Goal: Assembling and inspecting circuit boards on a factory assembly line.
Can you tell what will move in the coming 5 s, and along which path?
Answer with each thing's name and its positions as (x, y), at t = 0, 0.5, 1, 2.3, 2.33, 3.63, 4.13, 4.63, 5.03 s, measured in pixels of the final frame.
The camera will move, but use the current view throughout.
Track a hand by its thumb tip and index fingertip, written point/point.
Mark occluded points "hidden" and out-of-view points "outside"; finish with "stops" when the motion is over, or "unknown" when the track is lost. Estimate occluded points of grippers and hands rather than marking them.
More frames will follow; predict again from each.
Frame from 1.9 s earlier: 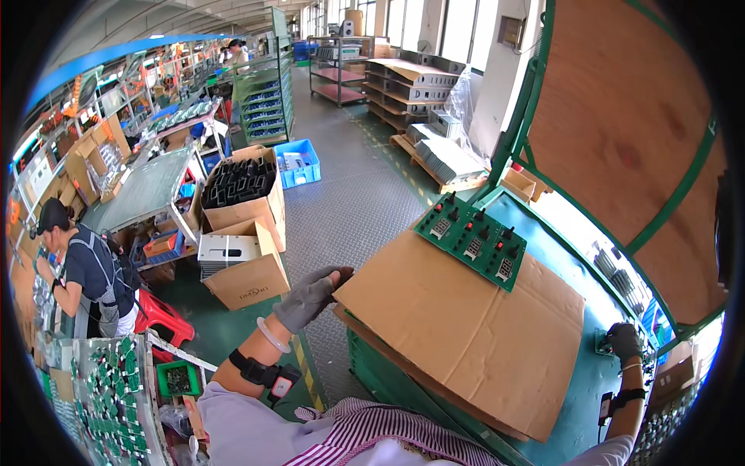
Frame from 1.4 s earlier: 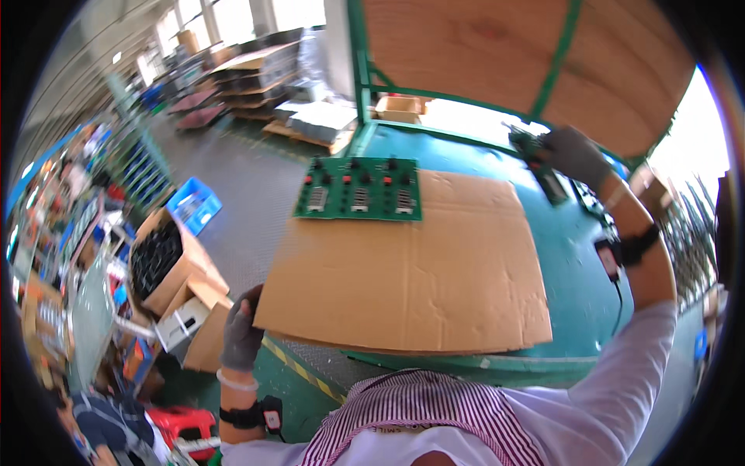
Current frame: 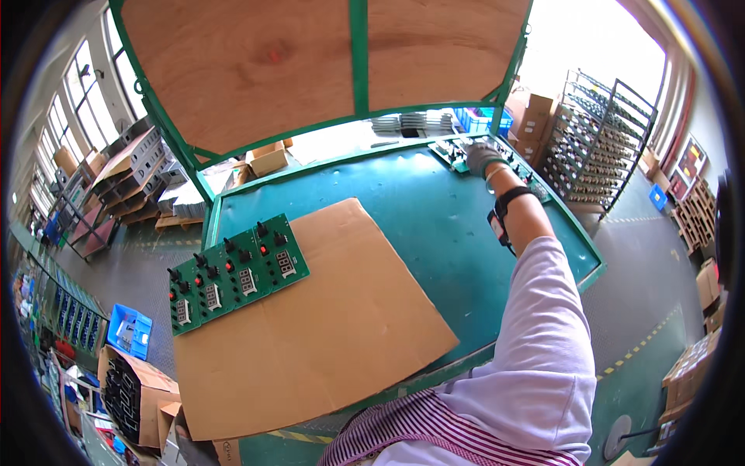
green circuit board: (456, 154) (445, 170) (437, 180) (316, 237) stops
green circuit board: hidden hidden hidden hidden hidden (383, 195) (353, 223) (359, 225) (359, 225)
left hand: (189, 427)/(193, 410) (192, 426)/(189, 416) (180, 423)/(194, 411) (178, 420)/(190, 392) (178, 419)/(190, 391) (167, 406)/(184, 388) (160, 395)/(176, 373) (150, 312)/(150, 298) (189, 242)/(186, 255)
right hand: (469, 157)/(470, 154) (448, 175)/(453, 168) (452, 176)/(443, 168) (322, 237)/(338, 229) (322, 236)/(339, 230) (403, 204)/(409, 193) (360, 233)/(365, 215) (368, 177)/(363, 164) (308, 191)/(314, 197)

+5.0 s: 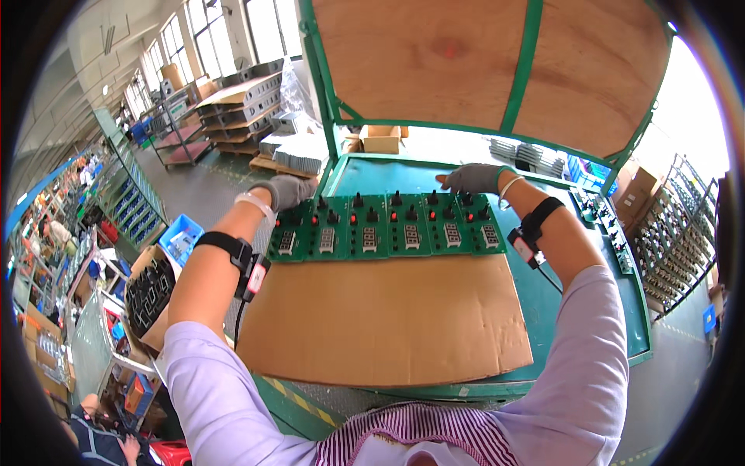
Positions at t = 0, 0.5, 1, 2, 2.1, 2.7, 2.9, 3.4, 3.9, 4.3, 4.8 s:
brown cardboard sheet stack: (387, 303) (368, 305) (364, 308) (396, 295) (396, 294) (398, 280) (401, 271) (397, 292) (385, 297) (385, 271) (386, 279)
green circuit board: hidden (622, 245) (620, 247) (587, 268) (587, 269) (251, 327) (242, 330) (262, 311) (264, 320) (263, 307) (260, 314)
left hand: (305, 182)/(294, 194) (290, 195)/(295, 189) (240, 206)/(249, 204) (228, 335)/(251, 322) (229, 337)/(252, 321) (240, 335)/(263, 311) (246, 334)/(267, 316) (226, 313)/(243, 294) (251, 320)/(254, 299) (251, 309)/(251, 295) (255, 304)/(259, 304)
right hand: (440, 181)/(440, 189) (449, 166)/(451, 175) (612, 252)/(625, 252) (589, 274)/(593, 272) (588, 273)/(592, 272) (278, 347)/(300, 319) (267, 350)/(291, 316) (529, 206)/(537, 188) (473, 161)/(472, 149) (327, 212)/(315, 202) (564, 206)/(553, 181)

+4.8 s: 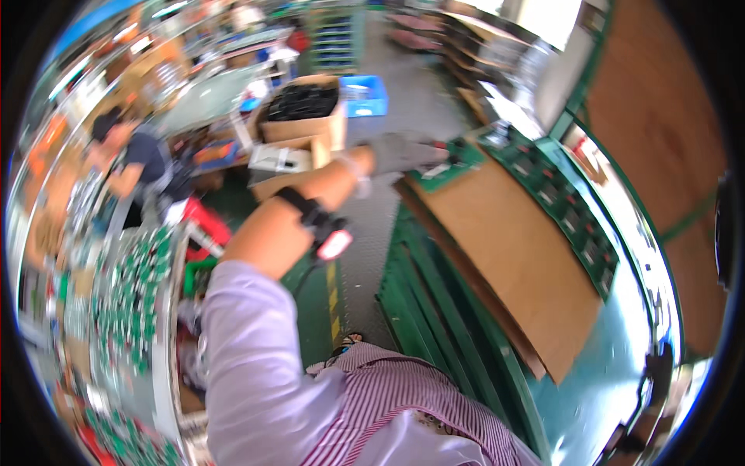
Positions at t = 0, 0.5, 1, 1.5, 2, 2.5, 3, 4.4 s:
brown cardboard sheet stack: (524, 245) (529, 272) (526, 243) (535, 252) (541, 250) (529, 251) stops
green circuit board: (446, 164) (459, 170) (459, 162) (453, 166) (462, 165) stops
green circuit board: hidden (503, 235) (493, 203) (478, 204) (484, 197) (490, 200) stops
green circuit board: hidden hidden hidden (652, 382) (652, 382) (652, 382) (652, 382) (596, 401)
left hand: (450, 155)/(443, 161) (454, 156)/(448, 157) (437, 161)/(446, 153) (419, 189)/(441, 149) (419, 180)/(441, 151) (400, 137)/(413, 117) (346, 129)/(359, 124) (355, 199)/(367, 201)
right hand: (646, 342)/(656, 318) (550, 258)/(544, 213) (494, 237)/(506, 201) (459, 245)/(473, 203) (466, 245)/(479, 211) (659, 366)/(670, 363) (645, 406)/(652, 394) (601, 384)/(617, 369)

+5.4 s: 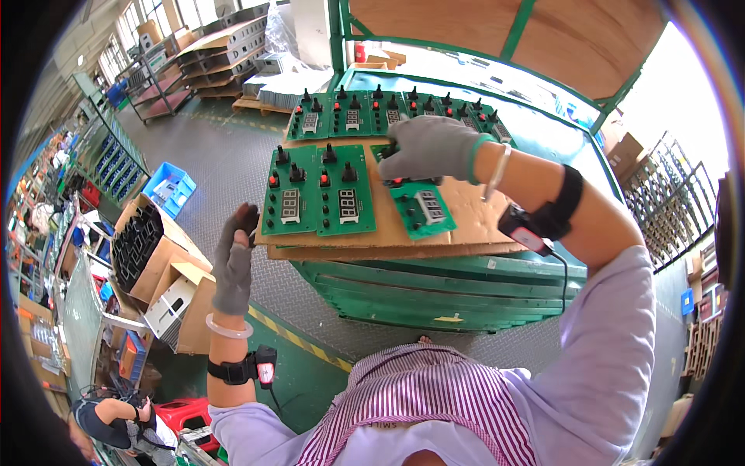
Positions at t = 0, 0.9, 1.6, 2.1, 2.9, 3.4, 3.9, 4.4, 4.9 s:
brown cardboard sheet stack: (390, 186) (390, 186) (390, 186) (390, 186) (390, 186) (390, 186) (399, 172) stops
green circuit board: (417, 196) (401, 184) stops
green circuit board: hidden hidden (414, 227) (390, 303) (390, 331) (445, 337) (461, 183) (450, 183) (450, 183)
left hand: (233, 236)/(244, 211) (342, 310)/(339, 301) (328, 341)/(328, 335) (362, 328)/(362, 320) (373, 342)/(398, 334) (383, 287)/(422, 309) (267, 184)/(255, 163) (265, 180)/(262, 157) (233, 267)/(240, 254)
right hand: (387, 172)/(409, 152) (448, 286)/(439, 267) (427, 241)/(423, 217) (415, 305)/(409, 283) (413, 365)/(418, 333) (464, 338)/(453, 321) (464, 165)/(465, 162) (467, 162)/(463, 151) (378, 281)/(373, 260)

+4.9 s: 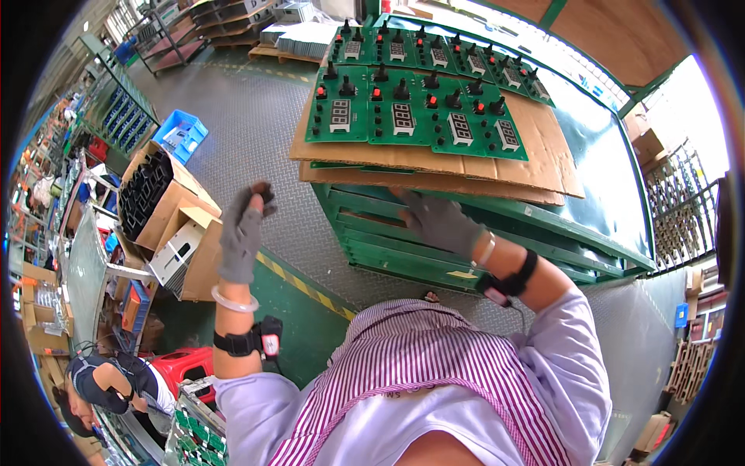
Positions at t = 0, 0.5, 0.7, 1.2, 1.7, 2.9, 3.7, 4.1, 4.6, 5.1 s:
green circuit board: hidden hidden hidden (389, 211) (562, 173) (536, 132) stops
green circuit board: hidden hidden hidden hidden hidden hidden (494, 223) (489, 268) (565, 137) (558, 144)
left hand: (255, 196)/(262, 184) (291, 268)/(298, 258) (301, 270)/(309, 260) (303, 278)/(311, 270) (353, 246)/(359, 241) (364, 254)/(370, 248) (338, 263)/(346, 257) (346, 257)/(354, 253) (340, 252)/(349, 247) (265, 197)/(277, 193)
right hand: (406, 222)/(402, 201) (365, 168)/(363, 152) (358, 170)/(357, 155) (396, 228)/(399, 198) (556, 234)/(558, 176) (503, 220)/(507, 205) (496, 229)/(507, 204) (503, 278)/(522, 241) (553, 129)/(574, 130) (555, 116)/(564, 128)

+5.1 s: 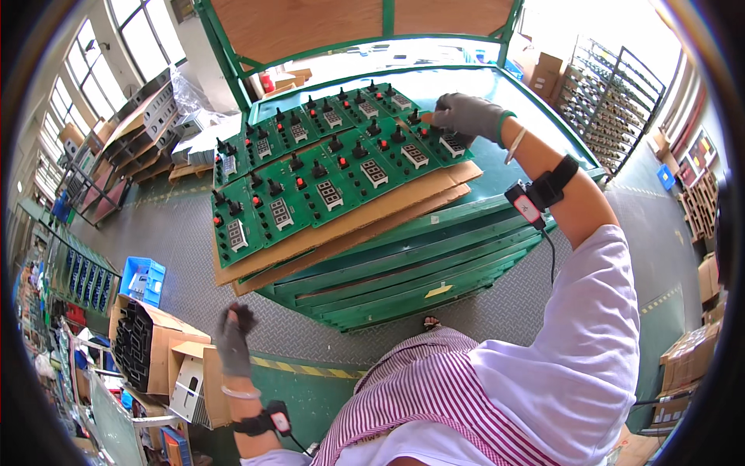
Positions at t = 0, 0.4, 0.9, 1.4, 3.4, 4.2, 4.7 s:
brown cardboard sheet stack: (338, 181) (341, 175) (331, 185) (326, 186) (107, 263) (124, 195) (119, 180)
green circuit board: (328, 114) (334, 113) (331, 115) (332, 113) (88, 232) (118, 172) (110, 160)
green circuit board: (363, 105) (368, 103) (364, 106) (366, 101) (89, 218) (121, 164) (111, 151)
green circuit board: (395, 99) (398, 96) (393, 100) (392, 90) (92, 205) (127, 155) (111, 145)
green circuit board: (234, 223) (240, 216) (239, 227) (247, 228) (80, 312) (95, 218) (100, 209)
green circuit board: (276, 203) (282, 199) (285, 206) (288, 204) (88, 295) (103, 210) (108, 197)
green circuit board: (324, 184) (329, 181) (334, 188) (334, 187) (90, 274) (109, 200) (111, 183)
green circuit board: (367, 163) (374, 162) (381, 168) (377, 164) (93, 253) (116, 189) (113, 171)
green circuit board: (407, 148) (411, 145) (412, 151) (411, 145) (90, 234) (117, 178) (112, 159)
green circuit board: (442, 137) (448, 136) (443, 139) (446, 130) (123, 208) (137, 167) (132, 148)
left hand: (229, 313)/(238, 305) (213, 247)/(215, 233) (220, 190)/(244, 187) (226, 194)/(239, 187) (78, 302)/(85, 302) (100, 215)/(106, 216) (93, 201)/(98, 202)
right hand: (424, 117)/(442, 119) (447, 94)/(450, 114) (433, 108)/(421, 116) (394, 94)/(377, 110) (116, 192)/(120, 206) (138, 150)/(138, 160) unknown

